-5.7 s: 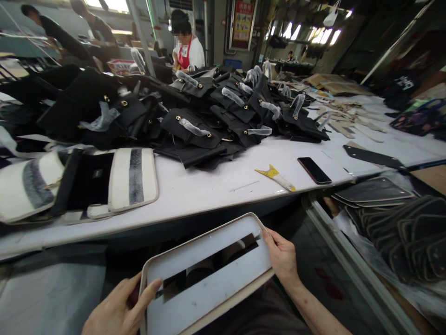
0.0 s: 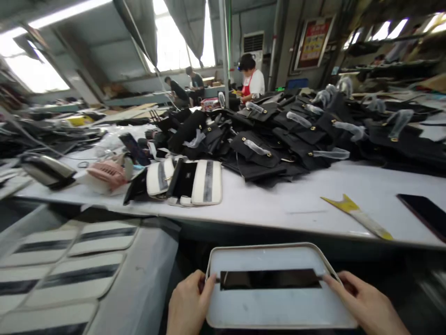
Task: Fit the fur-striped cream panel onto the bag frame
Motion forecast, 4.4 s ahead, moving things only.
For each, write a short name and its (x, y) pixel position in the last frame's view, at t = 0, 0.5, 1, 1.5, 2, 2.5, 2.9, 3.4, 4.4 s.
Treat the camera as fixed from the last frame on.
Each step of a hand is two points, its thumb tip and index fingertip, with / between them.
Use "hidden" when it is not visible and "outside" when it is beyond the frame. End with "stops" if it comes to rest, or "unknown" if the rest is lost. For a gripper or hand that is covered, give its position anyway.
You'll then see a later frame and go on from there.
rounded rectangular bag frame with slot: (272, 282) (198, 260) stops
fur-striped cream panel with black lining: (207, 181) (207, 181) (206, 180) (195, 168) (189, 146) (223, 169) (246, 157) (251, 217) (307, 236)
fur-striped cream panel with black lining: (160, 177) (160, 177) (160, 177) (160, 177) (160, 177) (173, 180) stops
left hand: (212, 275)/(206, 294) (195, 222)/(191, 215) (196, 186)/(197, 189) (192, 196)/(195, 198) (161, 198)/(167, 197) (168, 196)/(172, 197) (165, 198)/(169, 199) (230, 199)/(231, 195) (234, 264)/(249, 243)
right hand: (325, 278)/(332, 286) (268, 235)/(268, 235) (218, 194)/(221, 194) (200, 164)/(200, 163) (197, 149)/(200, 145) (228, 169)/(230, 164) (261, 154)/(256, 147) (297, 214)/(272, 210) (337, 231)/(314, 221)

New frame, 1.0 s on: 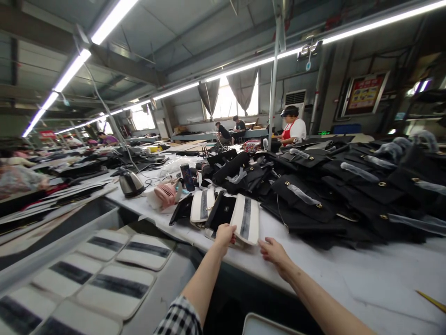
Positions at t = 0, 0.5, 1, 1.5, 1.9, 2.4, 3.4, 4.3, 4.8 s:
rounded rectangular bag frame with slot: (270, 327) (270, 327) (270, 327) (270, 327) (270, 327) (270, 327) (270, 327) outside outside
fur-striped cream panel with black lining: (245, 220) (237, 205) (240, 186) (267, 213) (296, 207) (309, 288) outside (383, 322) (387, 333)
fur-striped cream panel with black lining: (203, 205) (203, 205) (203, 205) (214, 212) stops
left hand: (235, 224)/(235, 227) (233, 235)/(234, 237) (203, 228)/(208, 228) (207, 227)/(209, 229) (205, 229)/(208, 231) (289, 257)/(285, 250) outside/(317, 329) outside outside
right hand: (257, 239)/(260, 239) (244, 203)/(244, 202) (250, 192)/(252, 188) (276, 216)/(278, 211) (319, 210)/(311, 200) (389, 311)/(342, 289) outside outside outside

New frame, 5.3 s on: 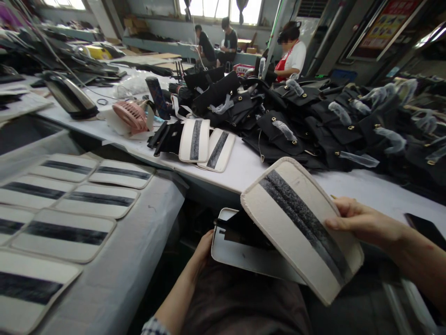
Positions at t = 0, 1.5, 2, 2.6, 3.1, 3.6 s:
rounded rectangular bag frame with slot: (256, 251) (273, 255) (273, 251) (275, 251) stops
fur-striped cream panel with black lining: (303, 223) (275, 245) (274, 243) (277, 244) stops
left hand: (221, 230)/(221, 232) (222, 229)/(225, 230) (222, 228)/(227, 230) (222, 226)/(229, 229) (218, 223)/(228, 226) (217, 223)/(222, 224)
right hand: (328, 225)/(316, 227) (267, 228)/(258, 218) (257, 243)/(247, 221) (238, 245)/(230, 229) (230, 239)/(224, 222) (226, 246)/(224, 221)

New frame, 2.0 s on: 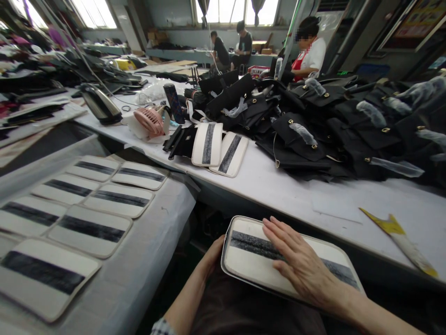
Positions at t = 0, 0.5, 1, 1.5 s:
right hand: (272, 259)/(261, 233) (251, 258)/(242, 240) (242, 251)/(236, 231) (237, 257)/(235, 230)

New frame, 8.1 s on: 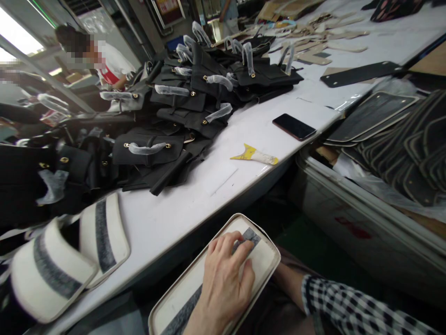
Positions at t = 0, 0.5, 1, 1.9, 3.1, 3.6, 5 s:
fur-striped cream panel with black lining: (213, 284) (209, 282) (205, 288) stops
left hand: (245, 262)/(256, 249) (250, 262)/(264, 242) (250, 263)/(257, 241) (250, 262)/(257, 243) (252, 263)/(254, 242) (246, 259)/(254, 240) (250, 257)/(257, 234)

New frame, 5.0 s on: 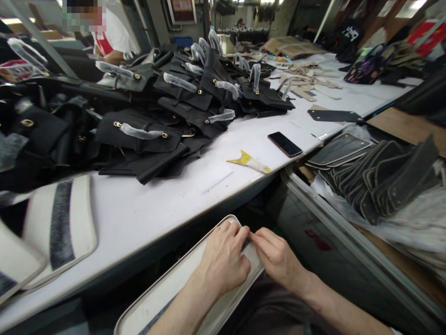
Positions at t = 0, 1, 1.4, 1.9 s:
left hand: (242, 257)/(250, 235) (241, 256)/(249, 242) (241, 258)/(249, 243) (240, 258)/(248, 247)
right hand: (258, 242)/(245, 236) (250, 232)/(249, 242) (251, 231)/(253, 242) (252, 228)/(254, 241)

